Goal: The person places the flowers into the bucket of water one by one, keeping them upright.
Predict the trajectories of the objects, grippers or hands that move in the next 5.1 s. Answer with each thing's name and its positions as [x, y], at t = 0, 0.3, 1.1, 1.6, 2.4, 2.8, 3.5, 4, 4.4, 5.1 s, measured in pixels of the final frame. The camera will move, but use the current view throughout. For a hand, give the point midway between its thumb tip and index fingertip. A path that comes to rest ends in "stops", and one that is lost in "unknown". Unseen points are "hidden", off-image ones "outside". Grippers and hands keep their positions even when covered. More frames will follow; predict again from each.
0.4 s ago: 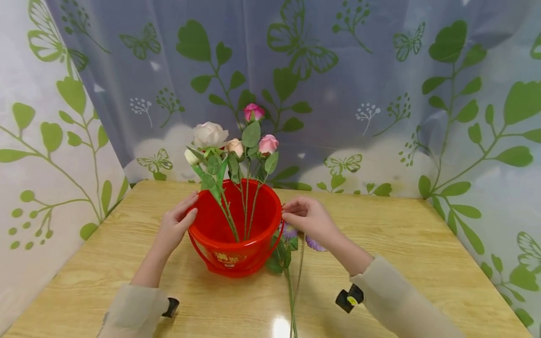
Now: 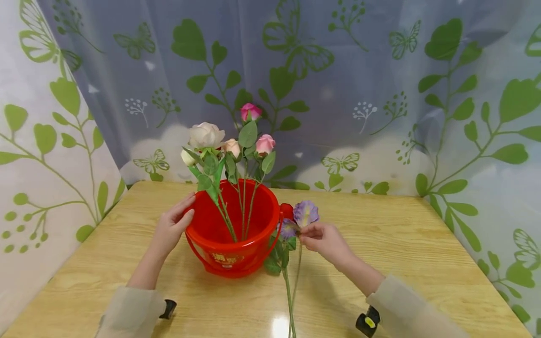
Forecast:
purple iris with stem: [303, 220] [303, 220] [303, 220] [306, 226] [314, 217] [328, 189] [350, 128] [364, 94] [355, 84] [284, 114]
right hand: [299, 233] [306, 246] [299, 253] [297, 244] [302, 239] [313, 218] [329, 162] [332, 132] [319, 125] [268, 157]

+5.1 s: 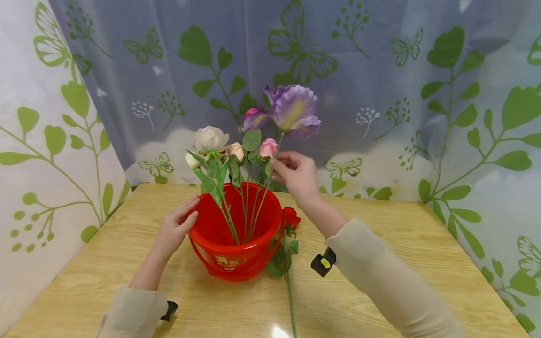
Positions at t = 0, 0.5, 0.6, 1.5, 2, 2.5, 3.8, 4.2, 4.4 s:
purple iris with stem: [287, 118] [263, 145] [259, 147] [238, 154] stops
right hand: [272, 160] [255, 181] [253, 185] [246, 192] [258, 193] [281, 199] [295, 262] [291, 266] [288, 265]

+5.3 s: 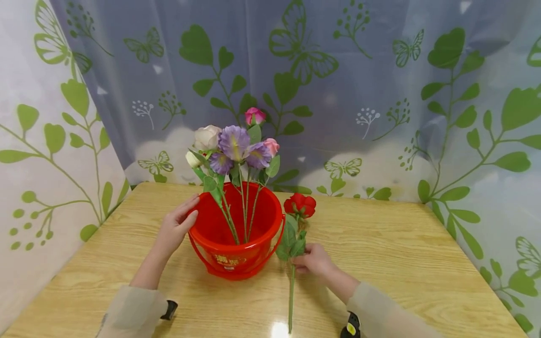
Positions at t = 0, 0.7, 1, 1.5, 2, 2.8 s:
large red rose with leafy stem: [294, 240] [317, 183] [335, 139] [313, 130] [279, 163] [266, 180]
right hand: [291, 253] [309, 205] [317, 164] [295, 152] [269, 186] [262, 205]

